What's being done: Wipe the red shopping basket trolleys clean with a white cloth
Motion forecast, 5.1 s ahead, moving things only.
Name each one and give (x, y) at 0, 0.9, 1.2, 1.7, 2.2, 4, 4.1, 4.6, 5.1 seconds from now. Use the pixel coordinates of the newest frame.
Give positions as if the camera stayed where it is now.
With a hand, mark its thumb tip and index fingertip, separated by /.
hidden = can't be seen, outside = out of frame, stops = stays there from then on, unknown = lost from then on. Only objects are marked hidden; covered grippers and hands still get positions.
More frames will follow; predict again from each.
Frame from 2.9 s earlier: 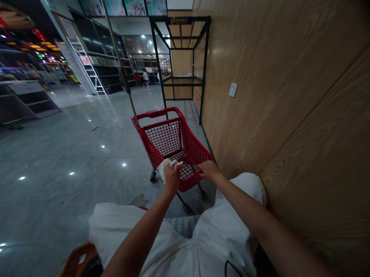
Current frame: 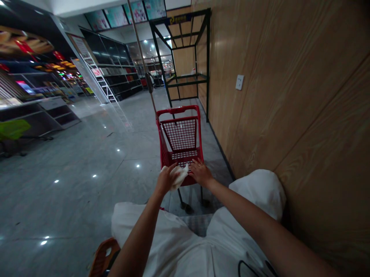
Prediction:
white cloth: (180, 176) (182, 174) (170, 165) (166, 171) (167, 174) (177, 174) (188, 173) (193, 172) (199, 172)
left hand: (178, 173)/(177, 165) (183, 180)/(183, 167) (166, 172)/(163, 160) (180, 179)/(179, 170) (185, 177)/(186, 171) (169, 166)/(166, 154) (171, 167)/(166, 154) (175, 170)/(179, 160) (181, 173)/(185, 167)
right hand: (189, 173)/(187, 167) (188, 173)/(187, 168) (188, 174)/(188, 169) (188, 174)/(188, 169) (191, 172)/(189, 169) (183, 177)/(178, 172) (194, 175)/(188, 171) (193, 176)/(187, 172) (190, 179)/(184, 174)

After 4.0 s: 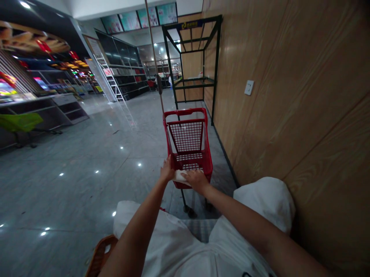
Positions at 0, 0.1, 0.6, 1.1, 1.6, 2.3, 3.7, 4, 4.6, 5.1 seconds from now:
white cloth: (182, 176) (192, 176) (198, 176) (204, 176) (205, 175) (205, 174) (209, 177) (212, 174) (204, 181) (203, 177)
left hand: (174, 167)/(171, 155) (175, 168)/(172, 155) (179, 172)/(184, 162) (186, 175)/(190, 170) (187, 174)/(187, 163) (185, 173)/(186, 163) (183, 172)/(185, 164) (200, 175)/(200, 170) (193, 161)/(195, 162) (182, 161)/(176, 159)
right hand: (187, 180)/(183, 175) (198, 178)/(192, 174) (197, 179)/(192, 175) (195, 182)/(189, 177) (195, 180)/(190, 175) (201, 181)/(196, 176) (217, 178)/(214, 170) (216, 173)/(210, 169) (223, 153)/(206, 163) (222, 167)/(218, 152)

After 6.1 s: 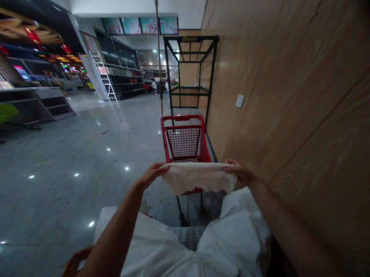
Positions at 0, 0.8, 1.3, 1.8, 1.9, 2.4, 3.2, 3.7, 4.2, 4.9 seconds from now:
white cloth: (198, 177) (209, 165) (193, 184) (202, 181) (197, 179) (201, 177) (195, 180) (194, 179) (202, 178) (200, 174)
left hand: (171, 168)/(173, 171) (180, 169)/(181, 170) (177, 176)/(183, 170) (175, 178)/(183, 171) (177, 177)/(183, 172) (178, 176)/(183, 174) (173, 176)/(177, 166) (173, 176)/(176, 165) (181, 176)/(182, 166) (178, 173)/(180, 166)
right hand: (223, 170)/(229, 169) (205, 178)/(202, 172) (191, 187)/(189, 175) (201, 184)/(195, 179) (187, 188)/(182, 178) (191, 186)/(186, 179) (186, 186)/(180, 180) (183, 187)/(178, 182) (189, 186)/(187, 178) (189, 181)/(182, 176)

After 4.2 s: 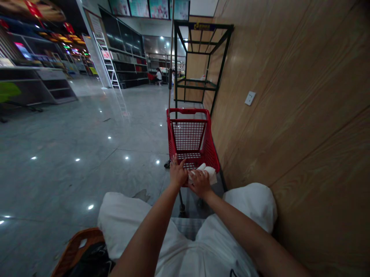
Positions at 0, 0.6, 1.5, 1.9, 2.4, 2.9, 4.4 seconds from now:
white cloth: (205, 172) (203, 169) (206, 167) (207, 166) (213, 160) (202, 161) (196, 159)
left hand: (184, 168)/(185, 159) (181, 166)/(183, 159) (188, 174)/(187, 175) (191, 171)/(191, 172) (192, 167)/(191, 169) (187, 173)/(185, 174) (183, 172)/(180, 170)

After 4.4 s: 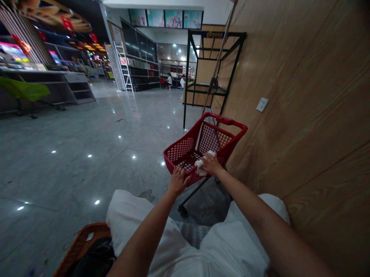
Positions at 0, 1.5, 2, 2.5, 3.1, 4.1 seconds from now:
white cloth: (203, 163) (216, 156) (225, 154) (208, 159) (197, 162) (234, 152)
left hand: (190, 176)/(187, 174) (182, 172)/(183, 166) (188, 176)/(188, 161) (181, 177)/(184, 160) (182, 177)/(184, 161) (184, 176)/(184, 160)
right hand: (201, 166)/(201, 159) (207, 163)/(206, 156) (220, 157)/(217, 153) (209, 162)/(202, 157) (197, 166)/(189, 160) (232, 157)/(227, 152)

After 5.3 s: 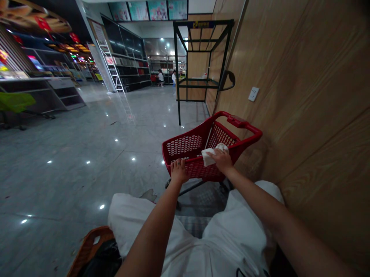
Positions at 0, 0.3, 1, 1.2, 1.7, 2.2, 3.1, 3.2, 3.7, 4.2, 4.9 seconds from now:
white cloth: (212, 154) (208, 155) (201, 158) (195, 159) (198, 158) (219, 152) (206, 156) (196, 159) (227, 150) (214, 155) (233, 148)
left hand: (186, 174)/(184, 160) (189, 173)/(185, 160) (188, 174)/(184, 160) (184, 174)/(182, 160) (185, 173)/(182, 160) (181, 173)/(179, 159) (184, 173)/(182, 160) (183, 173)/(181, 160) (178, 171)/(177, 158) (196, 170)/(196, 154) (197, 172)/(197, 156)
right hand: (214, 157)/(206, 153) (200, 161)/(200, 155) (194, 165)/(191, 157) (190, 163)/(188, 158) (191, 166)/(190, 157) (212, 157)/(213, 153) (201, 158)/(199, 157) (192, 160)/(190, 159) (225, 152)/(221, 150) (214, 155)/(207, 153) (230, 153)/(225, 148)

